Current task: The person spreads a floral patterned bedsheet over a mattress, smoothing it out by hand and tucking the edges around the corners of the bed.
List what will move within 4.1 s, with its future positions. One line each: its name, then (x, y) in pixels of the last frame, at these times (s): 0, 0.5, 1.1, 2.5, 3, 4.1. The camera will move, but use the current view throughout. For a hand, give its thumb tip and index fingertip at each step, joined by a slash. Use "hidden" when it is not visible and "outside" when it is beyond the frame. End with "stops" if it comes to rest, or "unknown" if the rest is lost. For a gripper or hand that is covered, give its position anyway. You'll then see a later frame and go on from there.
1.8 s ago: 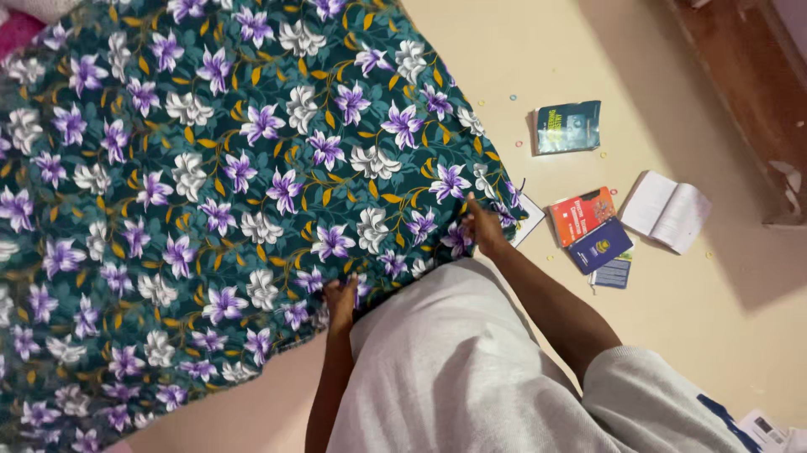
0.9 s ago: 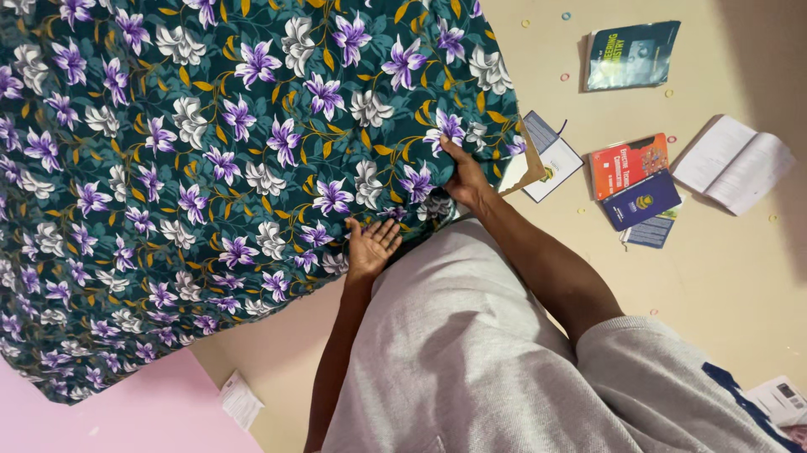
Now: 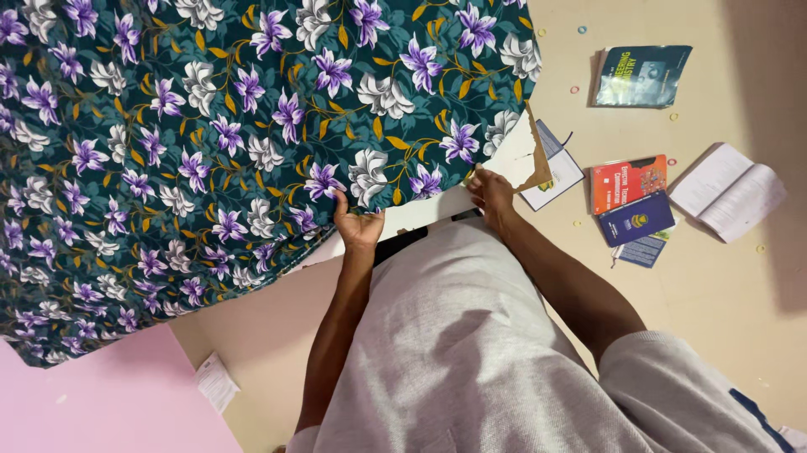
green floral bedsheet: (227, 138) (223, 138) (286, 167) (290, 165) (316, 163) (316, 149)
left hand: (336, 188)/(354, 173) (335, 191)/(354, 175) (347, 191)/(365, 179) (226, 219)/(236, 204) (216, 235)/(222, 228) (216, 251)/(246, 222)
right hand: (474, 165)/(476, 181) (448, 133)/(445, 127) (421, 195)/(418, 212) (313, 183)/(301, 175) (368, 187)/(366, 194) (372, 187)/(376, 191)

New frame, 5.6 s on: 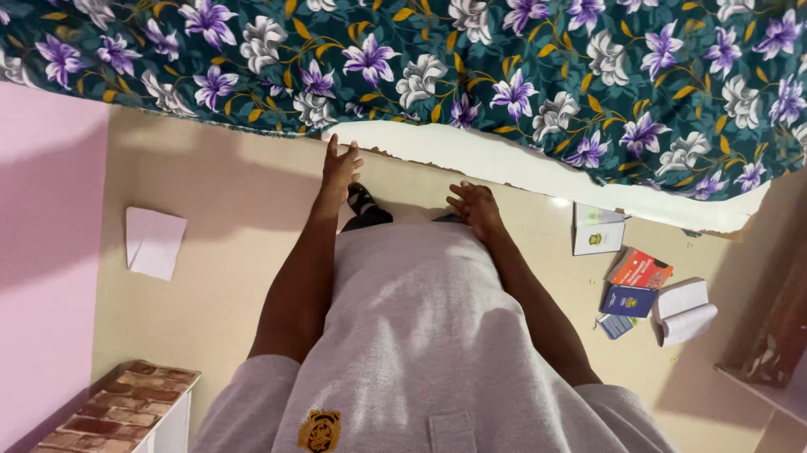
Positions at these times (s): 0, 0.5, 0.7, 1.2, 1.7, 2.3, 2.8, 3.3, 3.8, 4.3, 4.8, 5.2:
green floral bedsheet: (429, 73) (429, 73) (388, 61) (287, 56) outside (244, 7) (244, 10) (258, 25) (276, 29) (380, 56) (376, 48) (351, 56)
left hand: (357, 144)/(335, 137) (323, 132)/(324, 128) (286, 118)/(289, 116) (280, 113)/(284, 122) (224, 37)/(267, 84) (229, 17)/(255, 40) outside (212, 21)/(237, 20) (211, 21)/(235, 15) (230, 38)/(249, 38) (200, 41)/(237, 61) (167, 54)/(199, 71)
right hand: (470, 183)/(463, 183) (431, 136)/(427, 140) (422, 96)/(413, 104) (406, 93)/(407, 104) (414, 119)/(410, 125) (357, 97)/(364, 106) (330, 83)/(324, 78) (412, 140)/(396, 137) (471, 90)/(461, 78) (420, 100)/(405, 117) (310, 80)/(317, 95) (279, 88)/(294, 105)

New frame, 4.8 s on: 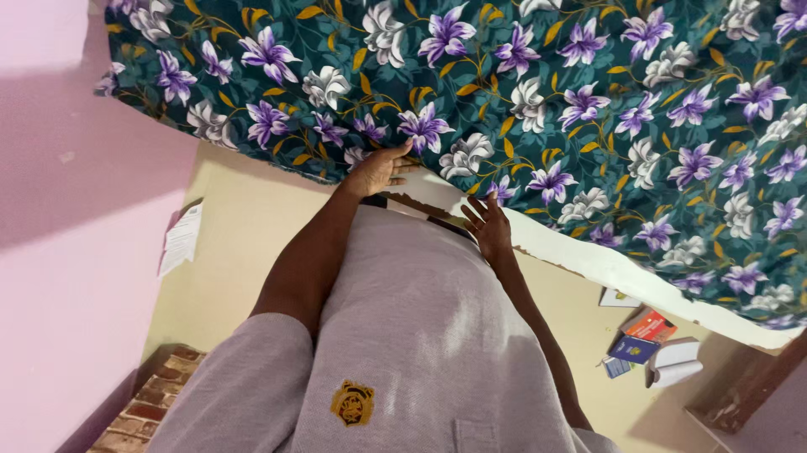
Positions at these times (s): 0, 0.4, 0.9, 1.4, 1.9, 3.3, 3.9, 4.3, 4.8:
green floral bedsheet: (504, 120) (477, 118) (458, 120) (437, 129) (364, 99) (351, 48) (352, 87) (393, 78) (376, 76)
left hand: (406, 142)/(417, 150) (362, 138)/(375, 147) (368, 178)/(350, 153) (350, 199)/(348, 163) (269, 111)/(266, 97) (269, 102)/(280, 95) (213, 38)/(222, 47) (104, 1)/outside outside
right hand: (497, 196)/(483, 195) (466, 196)/(460, 199) (457, 188)/(452, 187) (449, 192)/(451, 192) (371, 170)/(400, 167) (401, 87)/(383, 73) (383, 133)/(371, 117) (399, 125)/(384, 110) (395, 123)/(378, 107)

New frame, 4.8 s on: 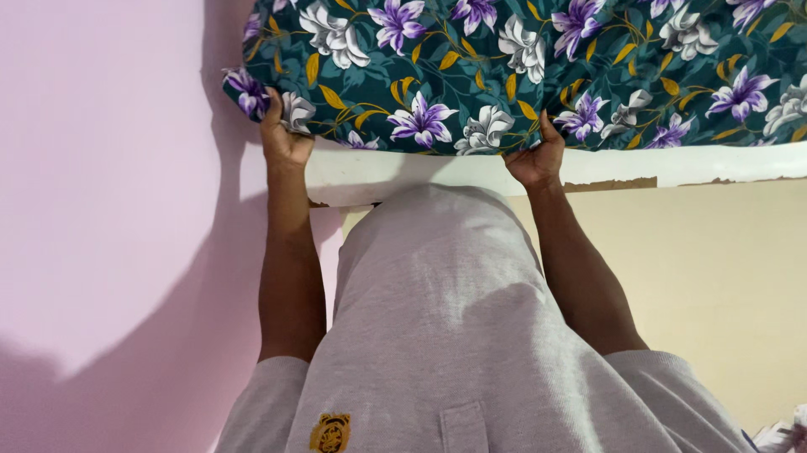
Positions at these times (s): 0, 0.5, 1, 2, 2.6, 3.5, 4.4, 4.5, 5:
green floral bedsheet: (517, 73) (506, 83) (508, 67) (562, 1) outside outside outside outside outside
left hand: (269, 93)/(284, 84) (282, 111)/(293, 114) (289, 117)/(298, 117) (509, 126)/(502, 82) (470, 107)/(423, 75) (651, 128)/(657, 82) (734, 145)/(718, 99) (748, 131)/(726, 91) outside
right hand: (544, 108)/(521, 101) (588, 135)/(565, 141) (609, 136)/(604, 141) (519, 102)/(542, 68) (627, 95)/(675, 90) (679, 104)/(702, 64) (781, 151)/outside (799, 142)/outside outside

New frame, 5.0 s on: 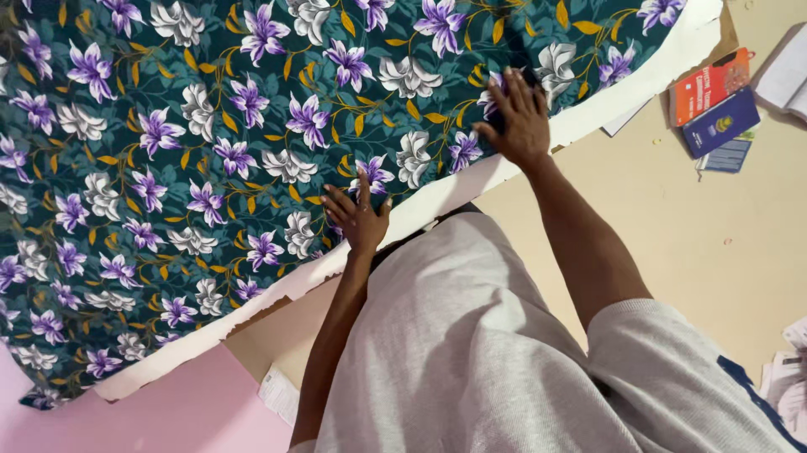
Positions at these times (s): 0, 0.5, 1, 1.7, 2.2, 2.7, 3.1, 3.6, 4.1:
green floral bedsheet: (252, 145) (289, 124) (352, 96) (415, 84) (440, 79) outside (480, 5) outside outside
left hand: (390, 201)/(361, 171) (385, 190)/(356, 170) (463, 152)/(431, 132) (577, 145)/(538, 128) (646, 129)/(601, 124) (613, 25)/(552, 37) (591, 26)/(536, 45) (584, 12)/(552, 27) (602, 3)/(564, 19)
right hand: (468, 131)/(481, 87) (470, 158)/(479, 111) (505, 122)/(504, 77) (592, 102)/(578, 50) (617, 95)/(594, 54) (688, 1)/outside outside outside outside

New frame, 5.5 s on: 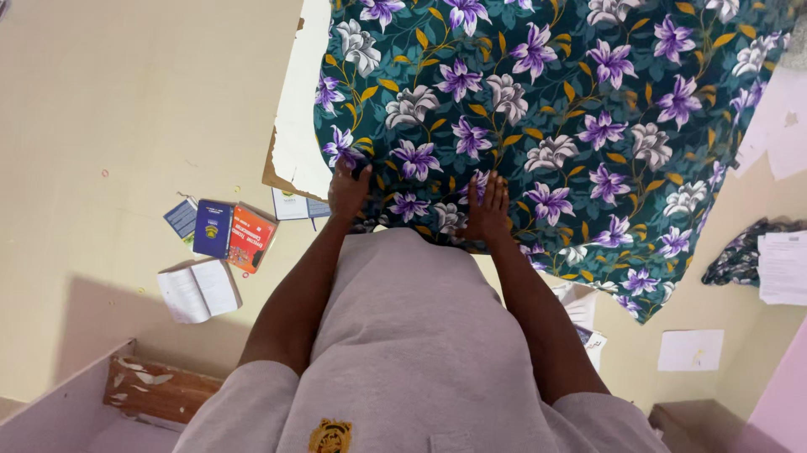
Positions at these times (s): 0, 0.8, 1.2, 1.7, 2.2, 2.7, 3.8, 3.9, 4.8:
green floral bedsheet: (536, 132) (528, 133) (527, 149) (527, 167) (521, 164) (531, 144) (522, 131) (526, 129) (508, 130)
left hand: (370, 168)/(341, 156) (364, 156)/(340, 155) (345, 148)/(348, 166) (345, 135)/(355, 153) (333, 118)/(356, 128) (334, 102)/(369, 106) (323, 129)/(335, 132) (326, 124)/(312, 130) (419, 181)/(421, 130)
right hand: (453, 236)/(476, 178) (474, 218)/(469, 218) (482, 207)/(467, 225) (492, 213)/(465, 231) (502, 179)/(472, 181) (517, 166)/(491, 156) (485, 186)/(465, 200) (482, 184)/(462, 204) (556, 224)/(559, 220)

